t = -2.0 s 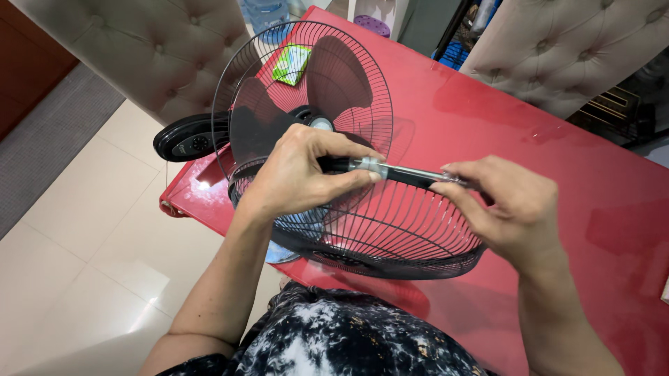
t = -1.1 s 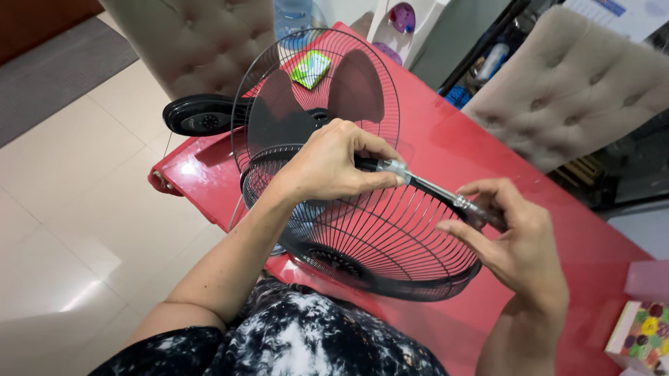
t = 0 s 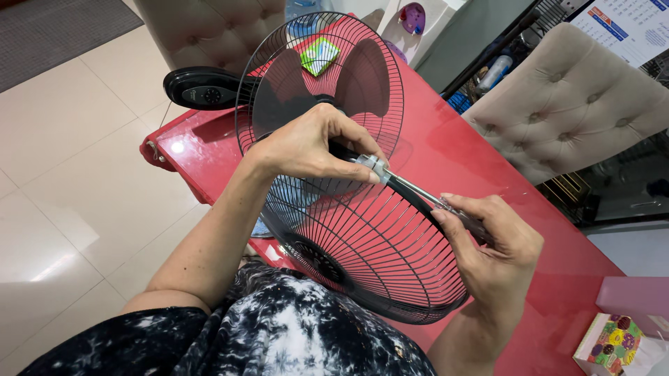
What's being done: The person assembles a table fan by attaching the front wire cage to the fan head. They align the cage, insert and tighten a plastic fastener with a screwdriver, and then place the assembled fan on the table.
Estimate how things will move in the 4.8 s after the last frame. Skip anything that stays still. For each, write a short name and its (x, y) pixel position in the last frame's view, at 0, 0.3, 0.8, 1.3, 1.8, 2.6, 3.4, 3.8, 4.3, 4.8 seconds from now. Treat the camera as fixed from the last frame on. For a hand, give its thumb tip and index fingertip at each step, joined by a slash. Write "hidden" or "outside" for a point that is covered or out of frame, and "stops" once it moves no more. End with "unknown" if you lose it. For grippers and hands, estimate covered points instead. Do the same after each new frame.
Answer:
screwdriver with dark translucent handle: (443, 206) (445, 205) (445, 203) (451, 214) (452, 211) (463, 213) (462, 214) (457, 209) (464, 218) (453, 207)
left hand: (372, 182)/(384, 164) (372, 182)/(385, 165) (375, 183)/(387, 167) (383, 188)/(394, 171) (384, 189)/(397, 172) (392, 193)/(402, 176) (397, 194)/(404, 180) (398, 194)/(404, 177) (398, 194)/(408, 177) (404, 199)/(414, 182)
right hand: (438, 210)/(451, 195) (441, 210)/(455, 195) (443, 210)/(455, 196) (436, 216)/(457, 208) (450, 212)/(454, 209) (457, 214)/(467, 203) (454, 214)/(463, 202) (460, 206)/(461, 198) (453, 218)/(467, 212) (458, 214)/(458, 203)

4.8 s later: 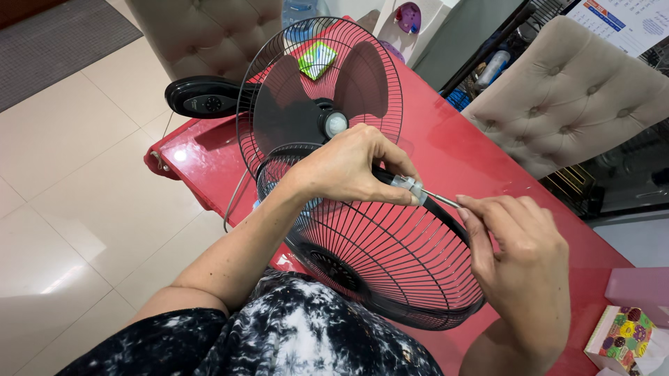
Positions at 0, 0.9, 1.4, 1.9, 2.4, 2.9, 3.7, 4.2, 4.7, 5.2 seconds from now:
black wire front fan cage: (376, 248) (375, 236) (374, 209) (363, 205) (360, 200) (382, 215) (407, 264) (408, 263) (407, 260) (403, 265)
screwdriver with dark translucent handle: (458, 206) (496, 195) (429, 246) (422, 234) stops
left hand: (410, 200)/(418, 183) (405, 186)/(411, 170) (379, 142)/(384, 131) (363, 124)/(369, 116) (357, 111)/(360, 102) (346, 136)/(349, 131) (396, 186)/(392, 183) (403, 186)/(400, 184) (398, 182)/(398, 176) (336, 229)/(334, 222)
right hand: (464, 213)/(463, 202) (485, 193)/(490, 188) (420, 230)/(422, 229) (463, 217)/(454, 204) (459, 200)/(463, 188) (484, 225)/(483, 218) (479, 287)/(476, 287) (476, 294)/(476, 296) (471, 297)/(474, 292) (458, 273)/(470, 273)

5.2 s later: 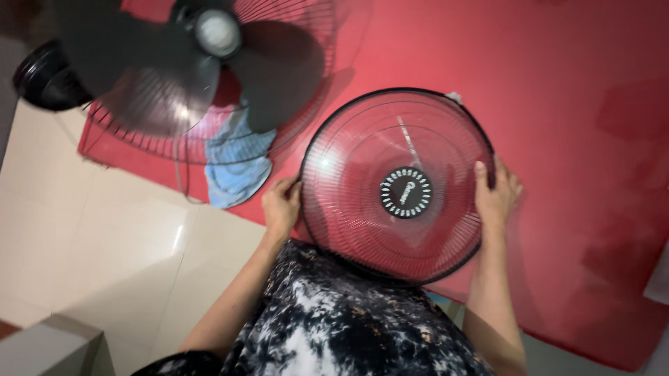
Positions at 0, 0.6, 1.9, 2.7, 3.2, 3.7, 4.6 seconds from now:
black wire front fan cage: (399, 188) (405, 181) (403, 167) (411, 156) (410, 155) (407, 155) (405, 146)
left hand: (299, 183)/(296, 174) (300, 194)/(296, 191) (298, 172)/(313, 181) (302, 159)/(319, 169) (304, 164)/(317, 171) (303, 163)/(312, 176) (300, 165)/(320, 171)
right hand: (479, 165)/(499, 156) (489, 155)/(504, 170) (510, 172)/(506, 175) (483, 241)/(458, 237) (482, 228)/(471, 229) (483, 236)/(456, 237) (449, 236)/(444, 228)

